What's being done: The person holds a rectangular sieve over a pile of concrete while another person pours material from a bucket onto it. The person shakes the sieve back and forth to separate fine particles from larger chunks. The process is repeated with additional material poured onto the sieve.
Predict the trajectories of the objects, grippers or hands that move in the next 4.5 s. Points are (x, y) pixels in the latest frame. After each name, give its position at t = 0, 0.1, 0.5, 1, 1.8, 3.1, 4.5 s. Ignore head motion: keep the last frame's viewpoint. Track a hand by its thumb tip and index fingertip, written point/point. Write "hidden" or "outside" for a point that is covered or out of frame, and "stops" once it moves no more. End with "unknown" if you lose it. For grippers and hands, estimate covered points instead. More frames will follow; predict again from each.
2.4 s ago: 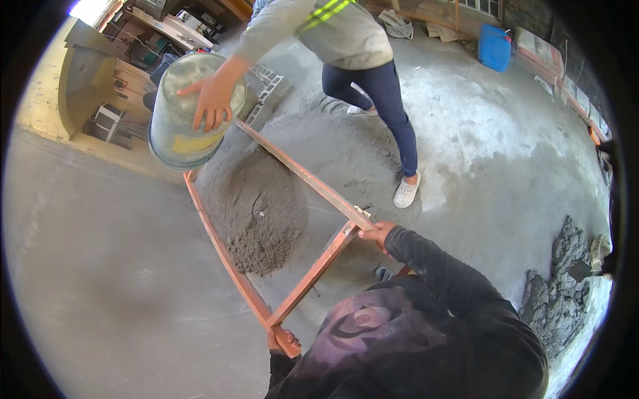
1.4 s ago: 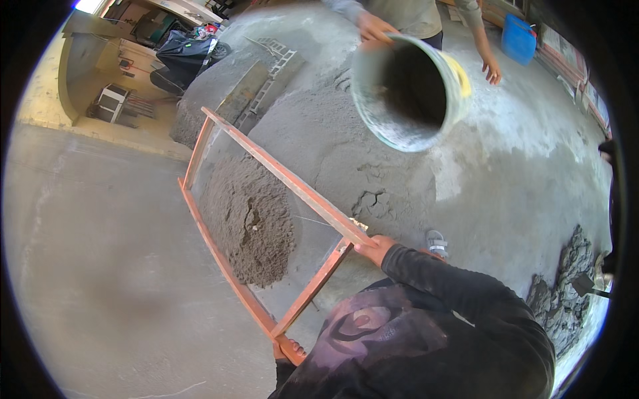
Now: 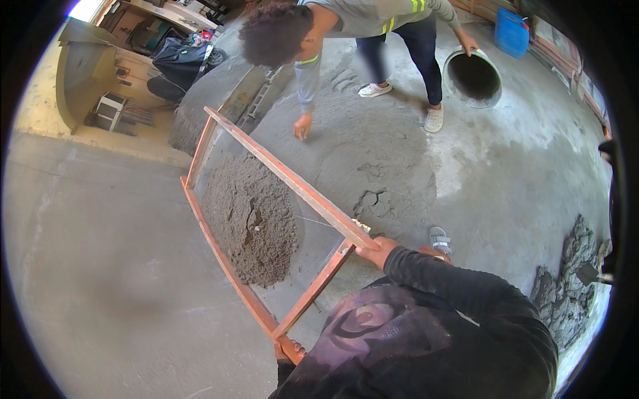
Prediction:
right hand: (358, 249)/(370, 248) (358, 249)/(370, 248) (358, 249)/(371, 248) (357, 253)/(370, 251) (354, 268)/(371, 255) (356, 269)/(370, 250) (359, 265)/(371, 252)

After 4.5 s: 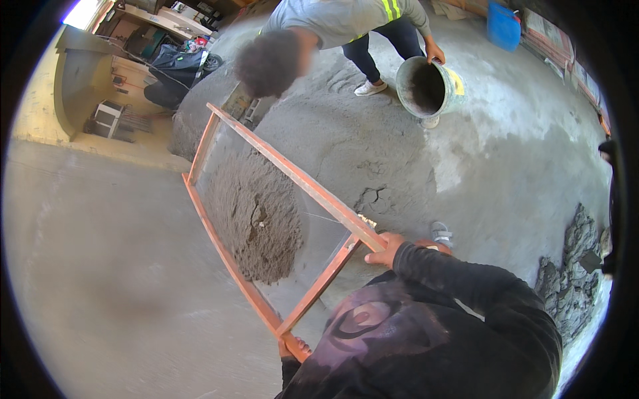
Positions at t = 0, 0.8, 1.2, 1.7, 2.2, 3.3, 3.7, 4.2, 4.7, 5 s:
rectangular mesh sieve with orange wooden frame: (260, 209) (248, 206) (252, 201) (246, 207) (249, 209) (277, 170) (274, 171) (273, 173) (268, 169) (269, 168)
left hand: (274, 340)/(297, 340) (281, 330)/(299, 334) (281, 330)/(298, 334) (282, 330)/(299, 334) (298, 319)/(315, 324) (309, 317)/(333, 321) (311, 320)/(336, 324) (319, 316)/(344, 317) stops
right hand: (365, 255)/(376, 243) (378, 248)/(386, 245) outside outside outside/(176, 395) unknown

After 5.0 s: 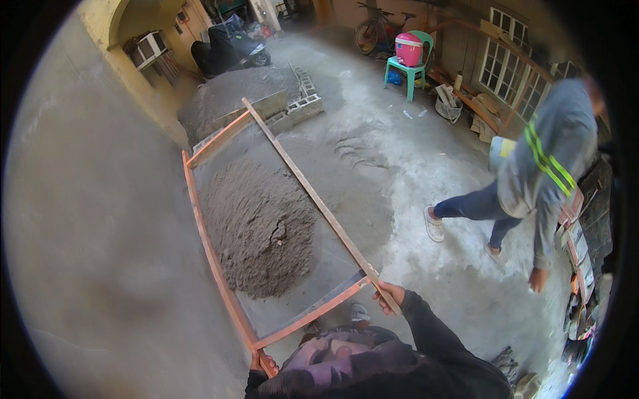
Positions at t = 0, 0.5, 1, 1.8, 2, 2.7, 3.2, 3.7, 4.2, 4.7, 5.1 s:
rectangular mesh sieve with orange wooden frame: (264, 214) (256, 208) (238, 187) (235, 186) (251, 204) (233, 191) (218, 171) (251, 198) (222, 170) (224, 173) (229, 188)
left hand: (249, 351)/(268, 360) (251, 343)/(268, 352) (219, 294)/(236, 310) (216, 288)/(231, 303) (243, 330)/(260, 342) (224, 303)/(241, 316) (200, 260)/(213, 275) (241, 325)/(258, 337) (205, 267)/(218, 282) (211, 274)/(226, 289) (217, 302)/(234, 315)
right hand: (382, 281)/(378, 300) (381, 281)/(379, 300) (357, 235)/(359, 253) (350, 230)/(356, 249) (379, 268)/(379, 287) (355, 238)/(358, 257) (326, 192)/(333, 215) (371, 264)/(370, 282) (331, 206)/(337, 226) (335, 211)/(341, 232) (351, 240)/(354, 257)

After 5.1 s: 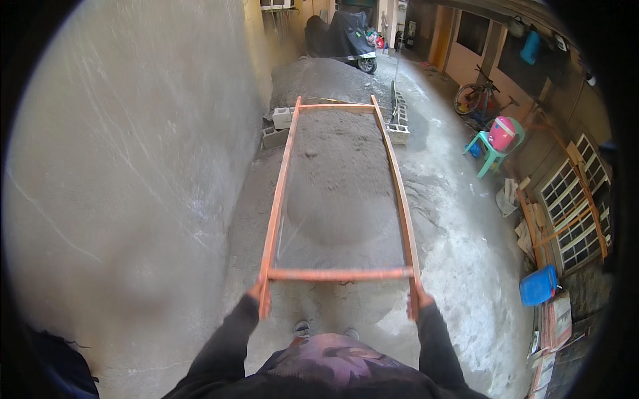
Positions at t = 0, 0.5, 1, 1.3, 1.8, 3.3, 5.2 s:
rectangular mesh sieve with orange wooden frame: (338, 176) (339, 148) (339, 196) (340, 151) (338, 199) (340, 198) (343, 166)
left hand: (258, 277)/(267, 298) (261, 219)/(264, 241) (261, 308)/(272, 327) (259, 222)/(263, 244) (260, 303)/(271, 323) (261, 310)/(273, 326) (260, 249)/(266, 269)
right hand: (422, 282)/(411, 298) (421, 231)/(414, 250) (422, 310)/(409, 325) (424, 233)/(416, 253) (419, 312)/(407, 326) (417, 312)/(406, 325) (420, 262)/(414, 281)

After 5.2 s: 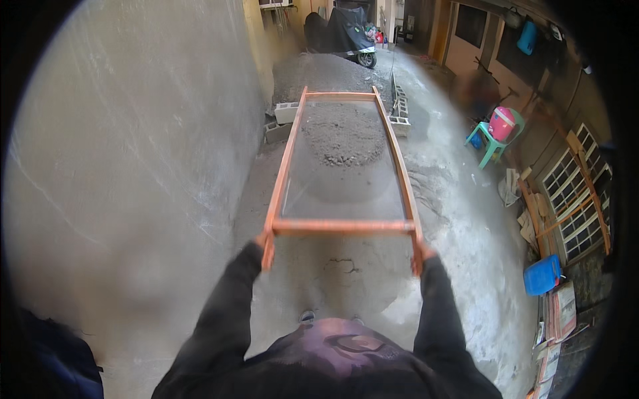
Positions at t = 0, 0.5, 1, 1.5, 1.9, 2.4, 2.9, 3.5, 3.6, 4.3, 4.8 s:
rectangular mesh sieve with orange wooden frame: (342, 150) (339, 158) (341, 187) (338, 147) (343, 182) (337, 167) (336, 143) (339, 177) (338, 156) (340, 175) (341, 182)
left hand: (265, 231)/(270, 251) (269, 242)/(277, 262) (267, 300)/(278, 317) (266, 226)/(270, 246) (271, 293)/(281, 309) (265, 267)/(275, 286) (262, 211)/(271, 234) (267, 279)/(278, 297) (264, 238)/(273, 260) (270, 271)/(278, 288) (268, 289)/(276, 305)
right hand: (420, 241)/(415, 260) (420, 248)/(414, 265) (420, 302)/(411, 314) (422, 237)/(416, 257) (419, 296)/(410, 306) (423, 272)/(414, 289) (427, 219)/(419, 243) (421, 283)/(411, 297) (422, 245)/(414, 266) (420, 275)/(412, 292) (415, 293)/(406, 308)

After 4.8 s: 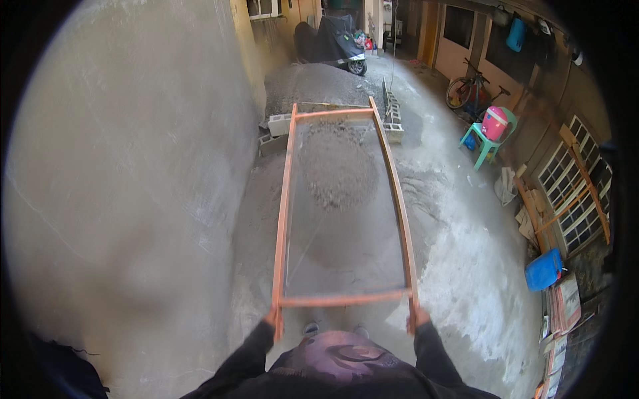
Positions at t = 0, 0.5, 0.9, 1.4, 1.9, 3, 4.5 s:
rectangular mesh sieve with orange wooden frame: (339, 195) (338, 155) (338, 199) (338, 160) (339, 172) (345, 163) (339, 156)
left hand: (271, 305)/(281, 320) (265, 226)/(269, 247) (271, 318)/(283, 332) (264, 241)/(269, 260) (273, 268)/(278, 285) (268, 245)/(274, 265) (264, 231)/(270, 251)
right hand: (419, 300)/(411, 316) (421, 228)/(418, 249) (419, 311)/(409, 322) (418, 241)/(413, 261) (421, 261)/(415, 281) (424, 250)/(417, 272) (424, 234)/(419, 255)

